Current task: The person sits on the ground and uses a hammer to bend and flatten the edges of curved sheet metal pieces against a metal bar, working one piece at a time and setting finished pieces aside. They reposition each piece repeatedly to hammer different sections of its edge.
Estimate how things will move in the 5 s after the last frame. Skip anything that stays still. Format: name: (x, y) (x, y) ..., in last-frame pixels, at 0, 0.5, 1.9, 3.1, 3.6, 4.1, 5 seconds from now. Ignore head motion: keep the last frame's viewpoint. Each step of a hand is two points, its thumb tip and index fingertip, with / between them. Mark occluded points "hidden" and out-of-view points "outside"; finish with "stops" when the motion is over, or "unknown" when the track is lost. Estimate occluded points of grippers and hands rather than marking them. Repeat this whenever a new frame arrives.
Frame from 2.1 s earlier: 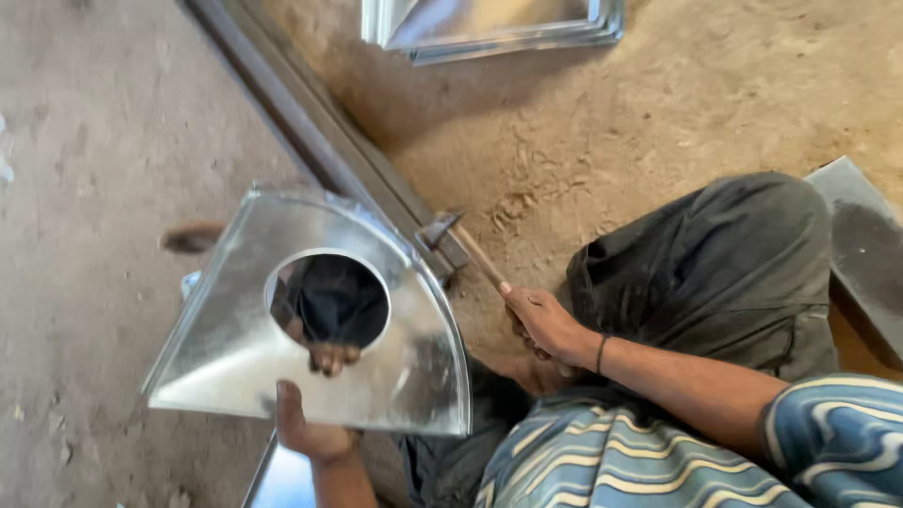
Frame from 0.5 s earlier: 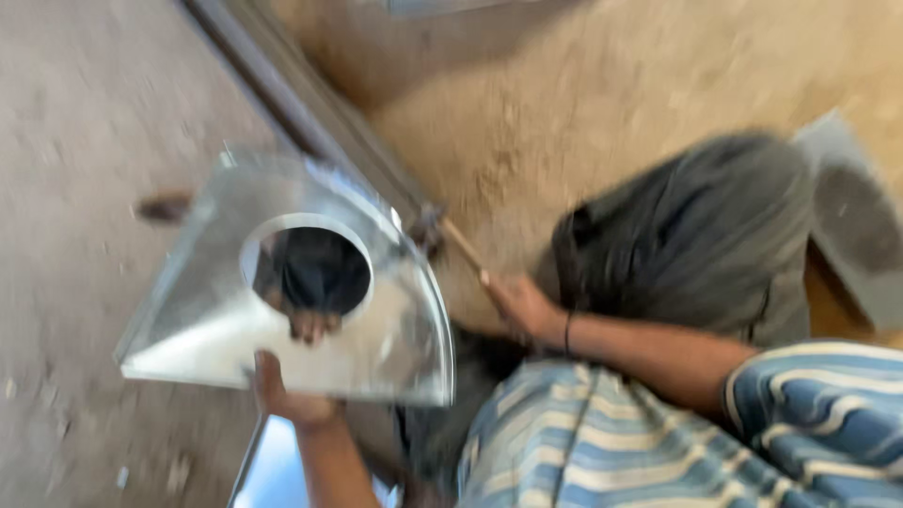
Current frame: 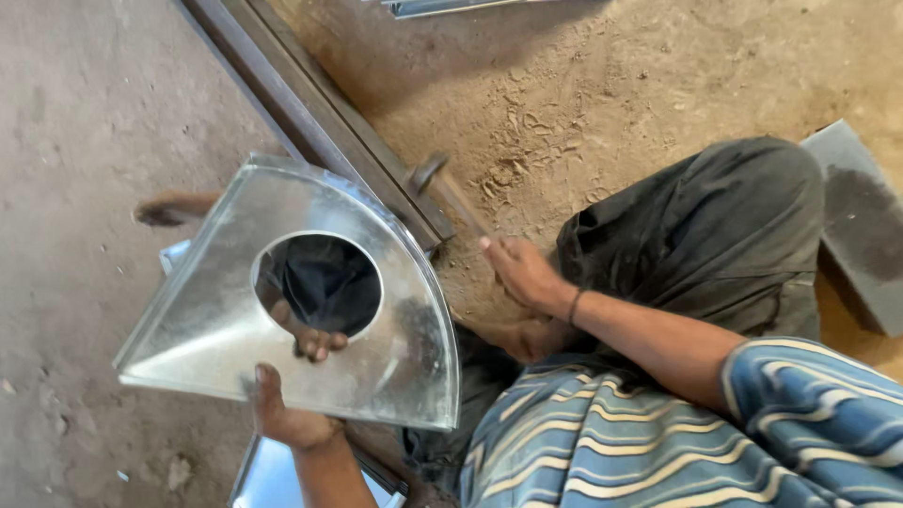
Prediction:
quarter-circle metal sheet with round hole: (308, 294) (307, 296) (314, 310) (313, 316) (312, 317) (310, 311) (305, 302)
metal hammer with wooden handle: (466, 214) (485, 236) (471, 255) (462, 250) (484, 219) (460, 244) (463, 259)
left hand: (261, 374)/(283, 306) (260, 372)/(285, 315) (255, 389)/(287, 334) (255, 404)/(291, 332) (261, 404)/(291, 344) (263, 409)/(290, 353) (266, 393)/(282, 327)
right hand: (489, 252)/(496, 276) (504, 253)/(505, 297) (497, 270)/(509, 308) (484, 277)/(499, 298) (503, 256)/(509, 293) (477, 271)/(499, 302) (479, 276)/(496, 312)

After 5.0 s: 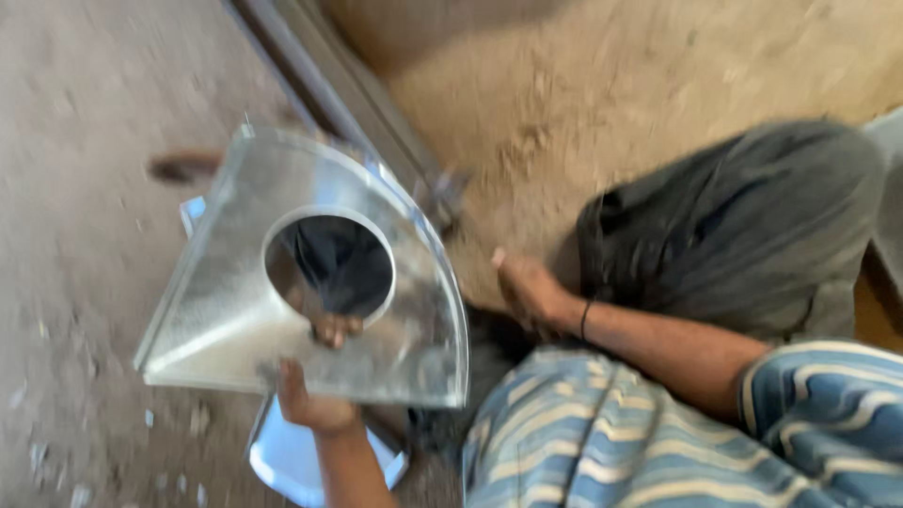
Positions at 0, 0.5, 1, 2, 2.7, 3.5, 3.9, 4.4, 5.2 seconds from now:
quarter-circle metal sheet with round hole: (319, 275) (307, 266) (319, 285) (383, 328) (446, 275) (446, 275) (401, 293) (317, 304) (322, 309)
metal hammer with wooden handle: (480, 233) (491, 213) (477, 221) (517, 205) (507, 197) (512, 198) (507, 206) (512, 204) (482, 193)
quarter-circle metal sheet with round hole: (193, 214) (193, 214) (193, 214) (193, 214) (201, 276) (194, 352) (213, 335) stops
left hand: (281, 363)/(297, 297) (273, 352)/(293, 293) (276, 384)/(296, 313) (325, 371)/(346, 354) (230, 286)/(246, 273) (227, 370)/(240, 360) (313, 370)/(347, 328) (248, 385)/(297, 297) (255, 396)/(304, 321)
right hand: (496, 251)/(511, 288) (511, 244)/(519, 284) (493, 251)/(509, 286) (514, 218)/(524, 239) (538, 204)/(549, 214) (533, 202)/(545, 214) (531, 210)/(546, 190) (520, 209)/(519, 229) (540, 222)/(546, 230)

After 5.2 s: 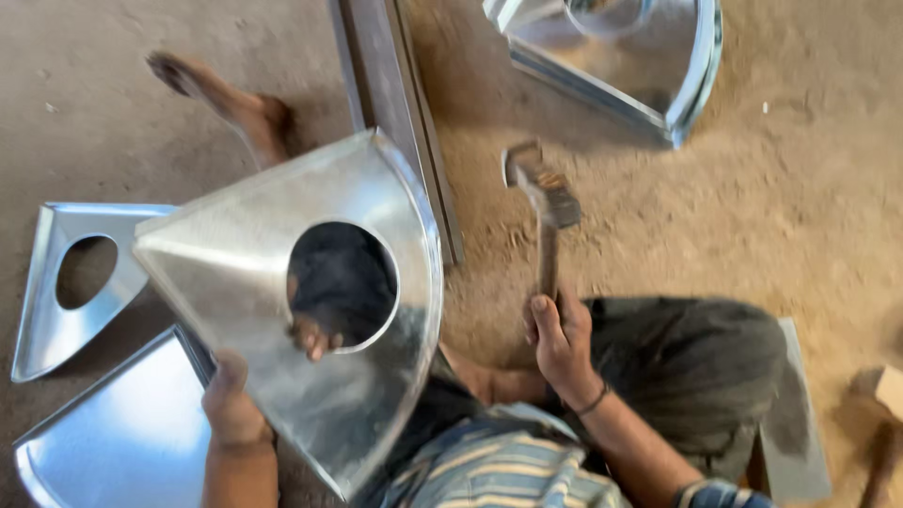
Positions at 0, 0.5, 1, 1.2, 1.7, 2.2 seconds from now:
quarter-circle metal sheet with round hole: (317, 292) (273, 340) (250, 333) stops
metal hammer with wooden handle: (547, 251) (523, 287) (524, 271) stops
long steel rail bar: (384, 92) (384, 92) (377, 63) (378, 79) (396, 76) (394, 57)
left hand: (211, 354)/(285, 296) (209, 380)/(220, 377) (393, 228)/(378, 202) (393, 228)/(359, 207) (430, 229)/(398, 220) (444, 214)/(426, 228)
right hand: (550, 299)/(542, 309) (510, 285)/(524, 262) (422, 241)/(444, 190) (422, 252)/(440, 196) (472, 251)/(482, 209) (480, 237)/(486, 189)

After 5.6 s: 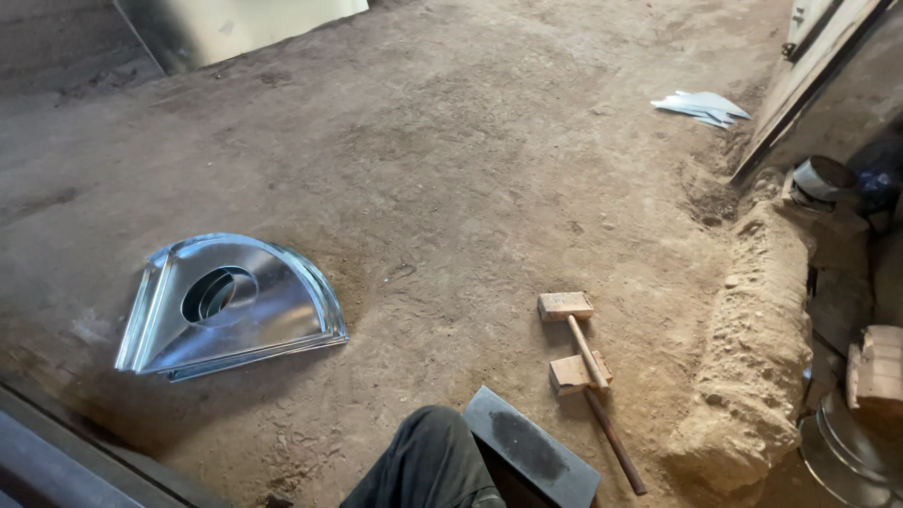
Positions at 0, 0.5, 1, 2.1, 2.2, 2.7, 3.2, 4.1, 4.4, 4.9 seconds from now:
metal hammer with wooden handle: outside outside outside outside outside (272, 482) (294, 454) (277, 503) (291, 485) (260, 507)

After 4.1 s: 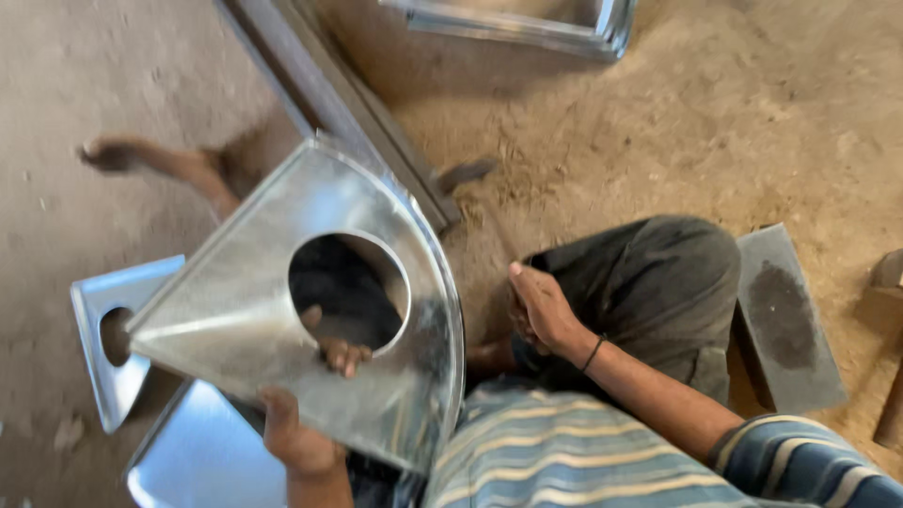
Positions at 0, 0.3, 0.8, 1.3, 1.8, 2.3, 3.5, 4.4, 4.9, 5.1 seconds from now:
quarter-circle metal sheet with round hole: (327, 302) (326, 312) (327, 318) (323, 310) (324, 305) (326, 306) (326, 320) (332, 336) stops
metal hammer with wooden handle: (497, 226) (519, 217) (526, 236) (527, 198) (527, 212) (562, 194) (555, 229) (648, 225) (585, 213) (558, 234)
left hand: (261, 394)/(317, 317) (255, 403)/(314, 328) (238, 404)/(307, 327) (238, 392)/(301, 320) (243, 389)/(302, 319) (247, 395)/(303, 325) (225, 396)/(299, 324) (230, 420)/(305, 351) (229, 410)/(301, 337) (227, 414)/(295, 337)
right hand: (514, 271)/(518, 305) (520, 272)/(522, 308) (509, 276)/(513, 290) (511, 258)/(512, 295) (499, 265)/(505, 301) (510, 266)/(512, 305) (498, 262)/(508, 298) (506, 277)/(503, 294) (504, 263)/(504, 303) (498, 263)/(507, 305)

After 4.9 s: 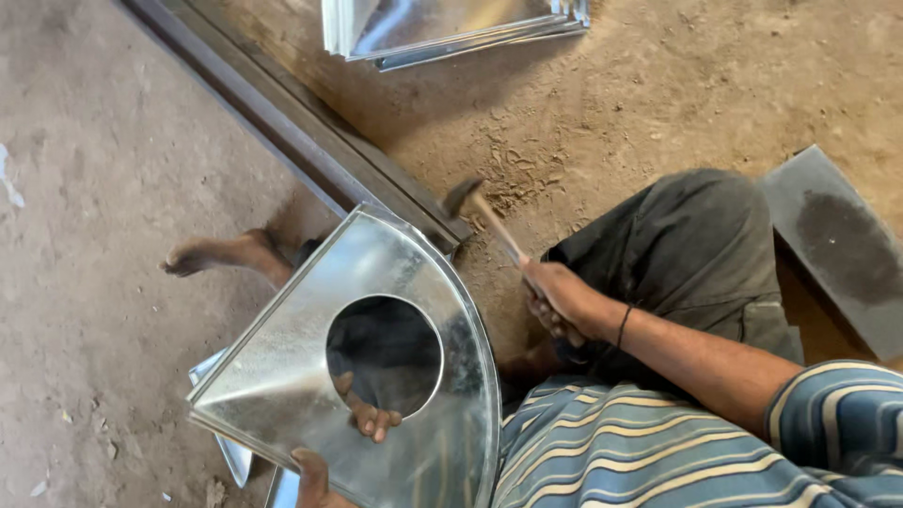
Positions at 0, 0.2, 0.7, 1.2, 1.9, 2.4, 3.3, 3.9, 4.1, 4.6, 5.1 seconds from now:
quarter-circle metal sheet with round hole: (367, 367) (368, 371) (371, 385) (370, 380) (375, 376) (376, 396) (369, 384) (366, 393) (366, 403) (363, 398) (363, 410)
metal hammer with wooden handle: (498, 230) (482, 252) (502, 200) (478, 248) (490, 229) (494, 223) (492, 226) (479, 238) (509, 208) (477, 230) (483, 222)
left hand: (294, 457)/(348, 380) (293, 461)/(343, 381) (292, 470)/(351, 397) (277, 459)/(342, 393) (299, 462)/(350, 385) (286, 476)/(342, 427) (276, 471)/(346, 407) (265, 469)/(338, 407) (265, 468)/(337, 410) (262, 474)/(338, 415) (258, 477)/(331, 421)
right hand: (525, 264)/(535, 302) (519, 265)/(538, 304) (536, 256)/(538, 296) (518, 260)/(532, 292) (517, 266)/(532, 303) (524, 265)/(527, 294) (525, 259)/(534, 297) (509, 265)/(527, 297) (528, 252)/(534, 291) (515, 269)/(524, 300) (505, 260)/(515, 283)

